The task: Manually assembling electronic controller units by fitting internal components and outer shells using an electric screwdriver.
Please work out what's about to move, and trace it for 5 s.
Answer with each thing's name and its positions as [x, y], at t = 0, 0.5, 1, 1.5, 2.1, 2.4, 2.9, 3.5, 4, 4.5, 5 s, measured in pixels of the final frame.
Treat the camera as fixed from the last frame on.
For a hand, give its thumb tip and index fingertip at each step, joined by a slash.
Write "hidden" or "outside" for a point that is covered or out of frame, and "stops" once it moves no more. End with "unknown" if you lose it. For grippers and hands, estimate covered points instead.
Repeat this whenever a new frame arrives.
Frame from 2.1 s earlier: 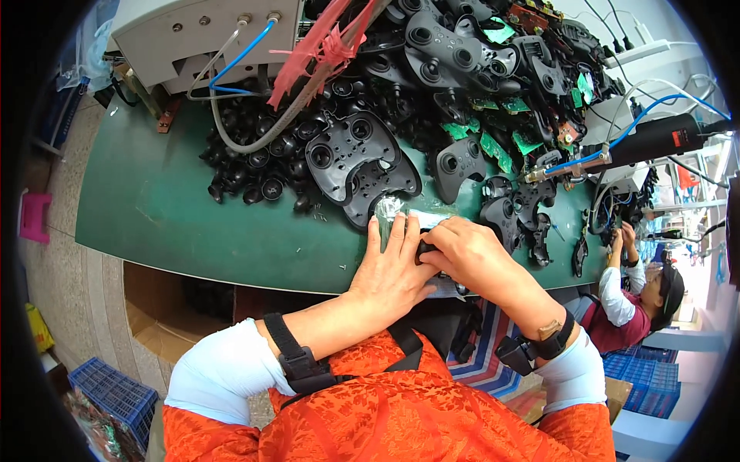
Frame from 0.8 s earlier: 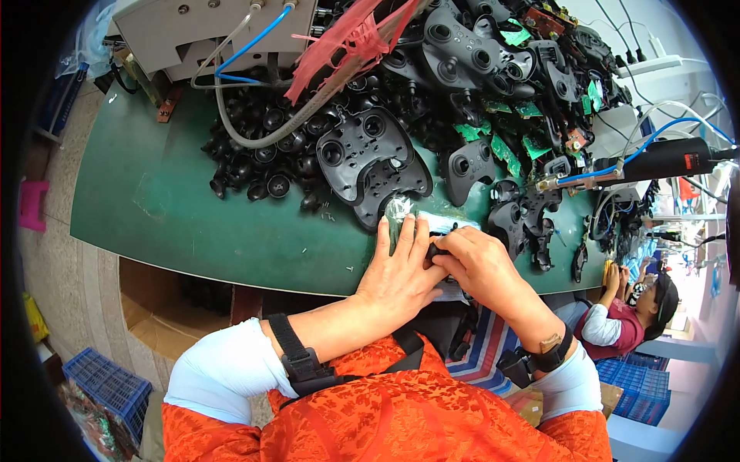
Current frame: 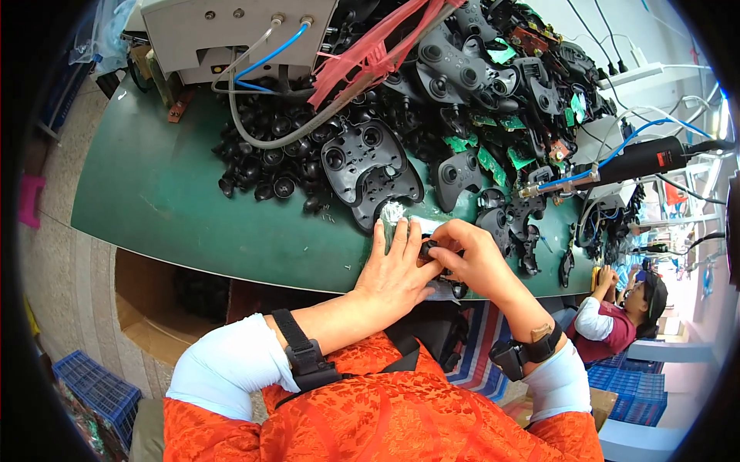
black controller front shell: [491, 224] [491, 224] [491, 224] [491, 224] [491, 224] [491, 224] [491, 224] [486, 226] [519, 240] [483, 252] [449, 264]
black thumbstick cap: [430, 247] [438, 244] [432, 251] [430, 253] [429, 249] [429, 251] [467, 260] [467, 260] [467, 260] hidden hidden
left hand: [424, 288]/[437, 256] [427, 287]/[443, 253] [427, 287]/[438, 256] [428, 289]/[433, 258] [424, 289]/[430, 259] [422, 288]/[434, 259] [420, 295]/[442, 254] [408, 274]/[430, 253] [402, 256]/[425, 223] [389, 245]/[385, 228] [402, 244]/[393, 234]
right hand: [435, 253]/[440, 238] [446, 247]/[441, 234] [442, 258]/[435, 243] [435, 261]/[435, 248] [436, 259]/[435, 243] [437, 255]/[436, 239] [459, 289]/[468, 272] [479, 254]/[503, 230] [507, 265]/[522, 238] [478, 278]/[498, 236] [449, 290]/[461, 246]

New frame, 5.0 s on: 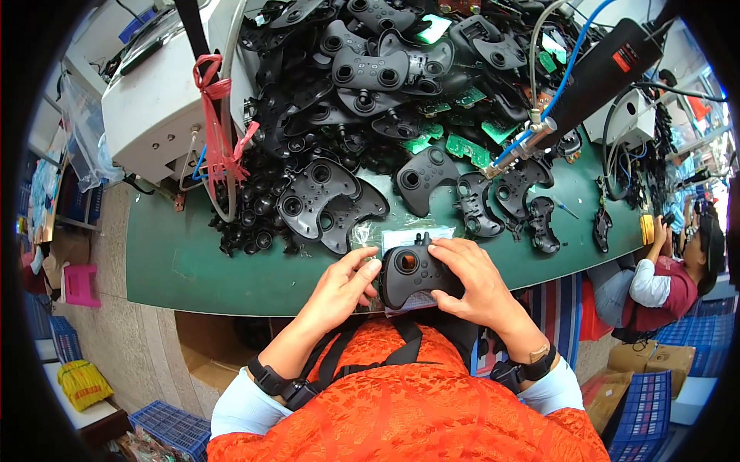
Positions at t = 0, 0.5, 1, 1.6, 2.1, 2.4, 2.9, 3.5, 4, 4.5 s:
black controller front shell: [419, 273] [435, 256] [459, 245] [416, 270] [411, 271] [411, 252] [406, 263] [404, 265] [408, 277] [405, 279]
controller back shell with orange circuit board: [414, 281] [414, 281] [414, 281] [415, 277] [413, 278] [411, 258] [406, 268] stops
left hand: [375, 262]/[377, 252] [379, 264]/[377, 251] [370, 259]/[372, 250] [399, 292]/[383, 250] [404, 285]/[395, 253] [394, 276]/[385, 237] [391, 278]/[384, 245] [393, 286]/[385, 244] [391, 297]/[399, 250] [393, 294]/[396, 252]
right hand: [438, 295]/[435, 249] [451, 282]/[452, 234] [467, 278]/[472, 232] [437, 294]/[432, 249] [432, 295]/[427, 250] [445, 278]/[459, 227] [422, 290]/[425, 236] [424, 290]/[424, 244] [417, 267]/[412, 249] [410, 265]/[406, 252]

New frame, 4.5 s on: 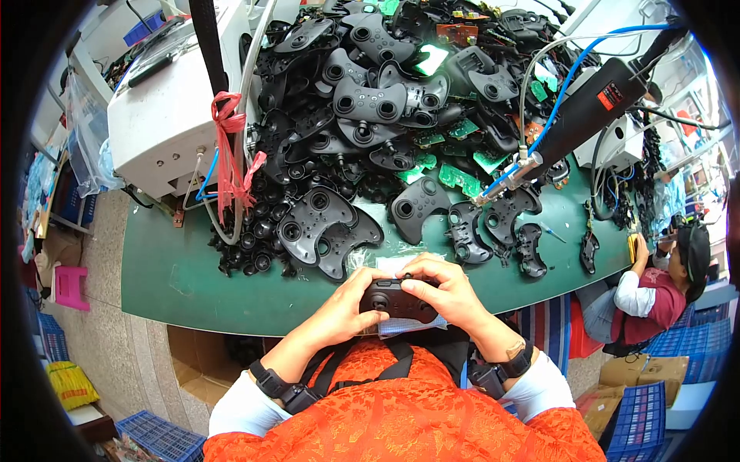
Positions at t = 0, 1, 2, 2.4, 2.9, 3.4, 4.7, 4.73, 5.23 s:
black controller front shell: [399, 303] [400, 293] [399, 297] [400, 301] [397, 295] [404, 290] [406, 287] [404, 283] [400, 278]
controller back shell with orange circuit board: [399, 293] [400, 287] [400, 290] [400, 293] [397, 289] [405, 281] stops
black thumbstick cap: hidden [426, 296] [417, 301] [417, 305] [410, 300] [423, 295] [426, 294] [423, 287] [390, 269]
left hand: [387, 317]/[390, 277] [388, 315]/[383, 275] [399, 296]/[398, 280] [393, 292]/[399, 279] [395, 305]/[397, 277] [403, 301]/[402, 263] [395, 294]/[391, 262] [391, 293]/[386, 261] [379, 285]/[377, 257]
right hand: [404, 290]/[401, 277] [415, 307]/[419, 260] [408, 315]/[414, 281] [408, 317]/[410, 288] [404, 315]/[411, 286] [403, 307]/[412, 264] [410, 304]/[428, 261] [412, 305]/[431, 259] [412, 294]/[429, 262]

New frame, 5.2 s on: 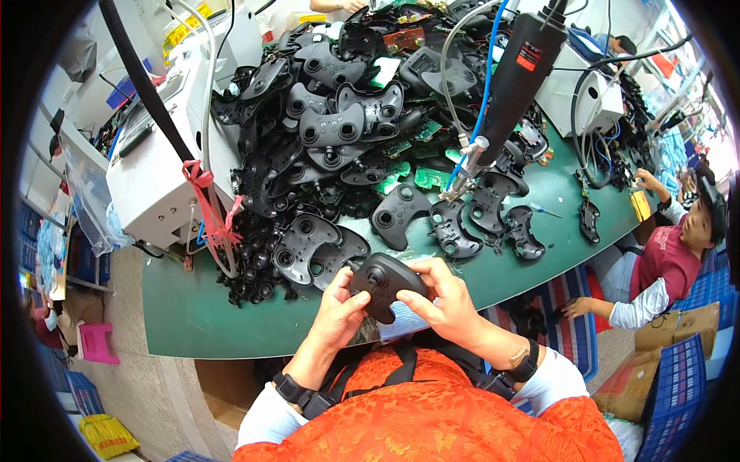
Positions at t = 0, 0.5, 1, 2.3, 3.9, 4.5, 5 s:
black controller front shell: [386, 284] [380, 286] [376, 281] [402, 286] [413, 296] [415, 293] [394, 286]
controller back shell with orange circuit board: [390, 281] [380, 289] [378, 284] [402, 288] [413, 294] [415, 291] [394, 286]
black thumbstick cap: [376, 277] [376, 262] hidden hidden hidden hidden hidden
left hand: [368, 294]/[365, 268] [376, 286]/[383, 268] [366, 266]/[381, 262] [391, 283]/[391, 254] [388, 310]/[387, 269] [395, 321]/[385, 260] [382, 287]/[385, 255]
right hand: [398, 297]/[410, 264] [405, 263]/[406, 256] [395, 324]/[380, 305] [411, 267]/[415, 261] [441, 291]/[445, 280] [440, 288]/[437, 260] [422, 287]/[427, 238]

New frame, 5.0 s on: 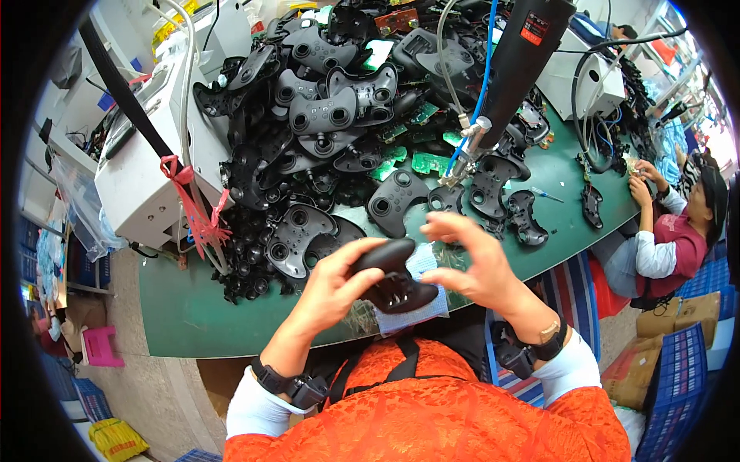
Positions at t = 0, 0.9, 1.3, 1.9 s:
left hand: [381, 280]/[383, 245] [378, 273]/[373, 260] [375, 266]/[363, 248] [395, 287]/[394, 252]
right hand: [423, 279]/[427, 228] [430, 260]/[430, 265] [422, 247]/[425, 256] [408, 243]/[415, 231]

